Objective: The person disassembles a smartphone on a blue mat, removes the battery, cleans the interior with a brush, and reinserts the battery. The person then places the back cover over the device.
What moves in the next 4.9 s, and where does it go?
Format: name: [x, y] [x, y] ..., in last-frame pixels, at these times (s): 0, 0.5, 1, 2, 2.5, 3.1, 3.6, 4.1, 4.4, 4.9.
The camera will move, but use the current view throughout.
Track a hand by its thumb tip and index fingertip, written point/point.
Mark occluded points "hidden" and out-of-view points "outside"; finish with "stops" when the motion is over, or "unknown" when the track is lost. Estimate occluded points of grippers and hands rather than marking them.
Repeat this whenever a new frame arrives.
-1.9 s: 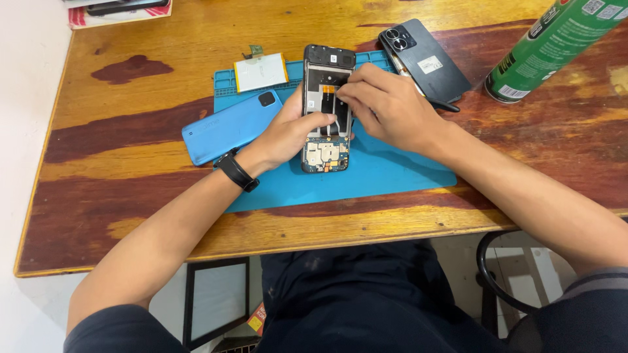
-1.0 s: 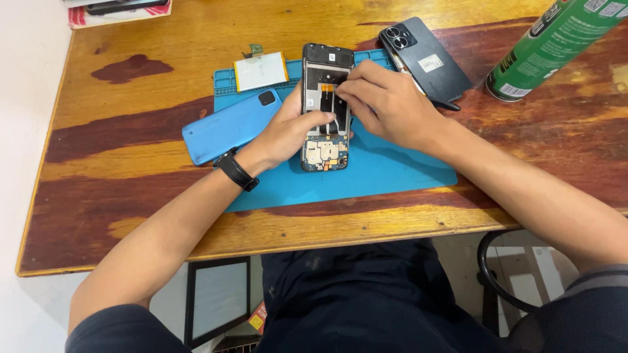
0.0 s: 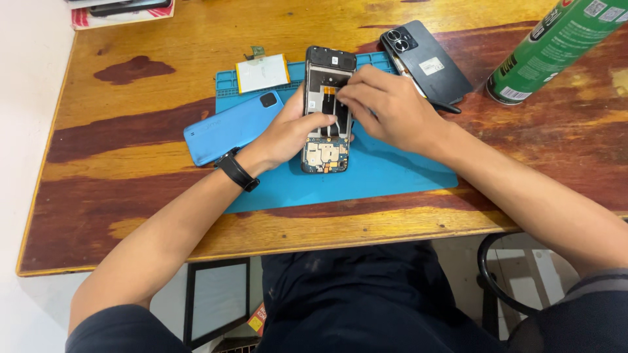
left hand: [327, 119]/[332, 85] [331, 116]/[335, 83] [330, 118]/[335, 88] [330, 117]/[335, 87] [332, 117]/[336, 85] [330, 119]/[337, 86] [330, 119]/[338, 83] [330, 117]/[339, 84] [332, 119]/[341, 89] [334, 118]/[344, 90]

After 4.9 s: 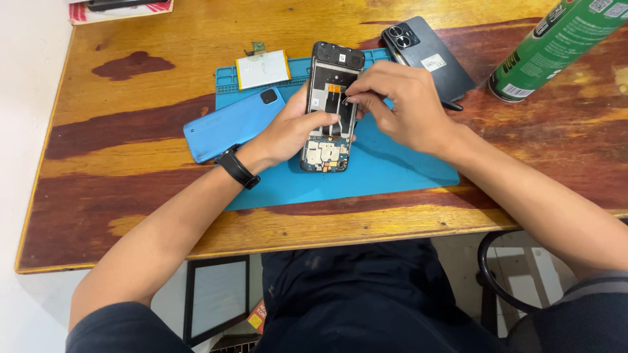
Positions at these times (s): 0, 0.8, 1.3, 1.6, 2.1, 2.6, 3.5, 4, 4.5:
right hand: [358, 96]/[353, 90] [356, 99]/[347, 95] [357, 102]/[347, 99] [360, 104]/[346, 99] [359, 103]/[347, 96] [355, 97]/[345, 91] [361, 111]/[347, 105] stops

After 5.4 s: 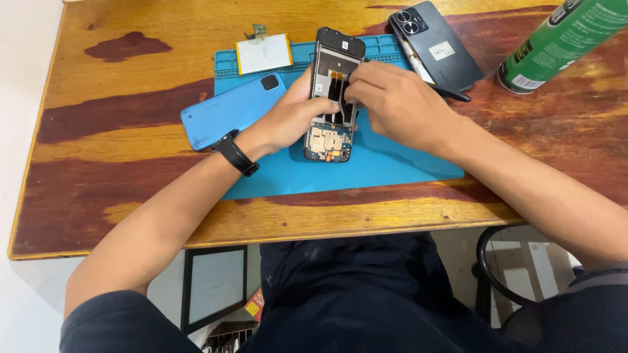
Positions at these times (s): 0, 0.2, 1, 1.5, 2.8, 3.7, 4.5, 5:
right hand: [367, 106]/[351, 100] [367, 110]/[348, 103] [368, 114]/[352, 106] [369, 114]/[350, 106] [367, 122]/[348, 113] [366, 117]/[349, 111] [366, 123]/[348, 112] [367, 124]/[350, 114]

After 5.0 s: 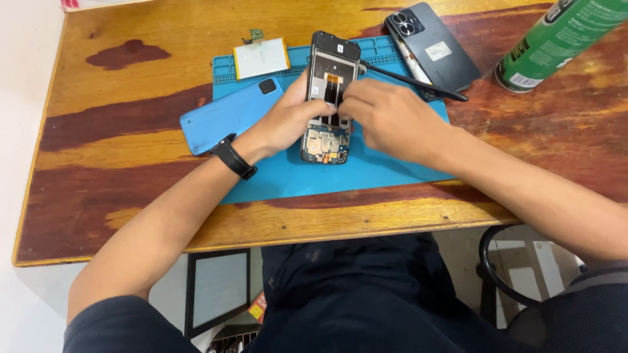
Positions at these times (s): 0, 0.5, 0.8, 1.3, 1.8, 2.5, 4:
opened smartphone with exposed internals: [331, 98] [329, 95] [329, 95] [333, 97] [308, 80] stops
black cleaning brush: [411, 81] [411, 81] [411, 81] [411, 81] [405, 75] [366, 83] hidden
left hand: [329, 107]/[336, 66] [331, 104]/[340, 71] [331, 107]/[341, 73] [332, 108]/[347, 72] [312, 71]/[327, 61] [309, 79]/[322, 69] [304, 66]/[327, 72]
right hand: [364, 121]/[347, 111] [363, 119]/[346, 112] [363, 116]/[347, 109] [382, 61]/[375, 59] [405, 83]/[409, 72] [368, 84]/[366, 80] [382, 93]/[364, 95]

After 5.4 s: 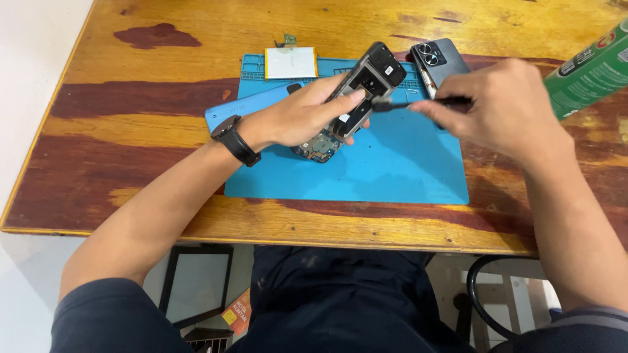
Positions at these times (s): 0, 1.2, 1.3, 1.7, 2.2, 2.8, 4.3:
opened smartphone with exposed internals: [350, 102] [344, 100] [342, 100] [341, 93] [338, 96] [348, 100] [372, 169]
black cleaning brush: [424, 104] [403, 108] [408, 112] [369, 133] [378, 131] [381, 135] [396, 120]
left hand: [361, 94]/[377, 93] [357, 105]/[368, 100] [359, 106]/[371, 97] [357, 80]/[366, 89] [354, 74]/[364, 89] [367, 85]/[362, 93] [381, 165]/[392, 169]
right hand: [416, 109]/[441, 96] [398, 107]/[417, 128] [403, 112]/[431, 132] [373, 137]/[377, 134] [384, 133]/[394, 136] [380, 140]/[389, 138] [404, 121]/[406, 124]

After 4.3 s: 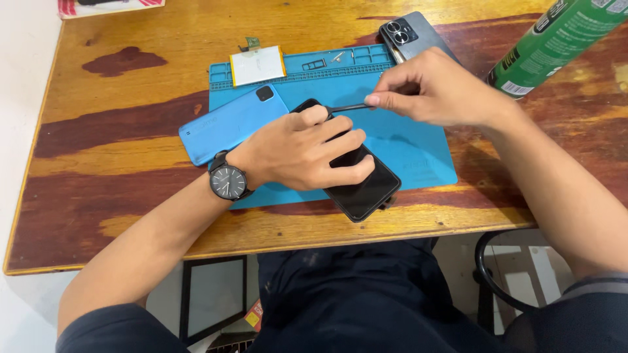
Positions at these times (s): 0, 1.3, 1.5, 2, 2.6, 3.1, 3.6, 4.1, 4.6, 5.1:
opened smartphone with exposed internals: [343, 162] [294, 76] [298, 77] [308, 82] [311, 95] [307, 106] [302, 104] [302, 104] [315, 107] [312, 109]
black cleaning brush: [367, 105] [390, 119] [379, 107] [368, 98] [355, 125] [357, 125] [344, 130] [347, 131] [337, 173] [358, 144]
left hand: [352, 156]/[364, 159] [288, 45]/[316, 61] [293, 49]/[319, 63] [310, 60]/[329, 56] [322, 71]/[330, 69] [328, 89]/[327, 104] [323, 78]/[322, 97] [323, 79]/[320, 102] [335, 90]/[332, 104] [336, 92]/[342, 101]
right hand: [374, 105]/[379, 108] [385, 128]/[405, 125] [378, 110]/[398, 111] [375, 101]/[388, 97] [365, 131]/[380, 124] [361, 128]/[372, 121] [351, 139]/[361, 127] [351, 140]/[360, 129] [336, 198]/[314, 144] [360, 158]/[372, 147]

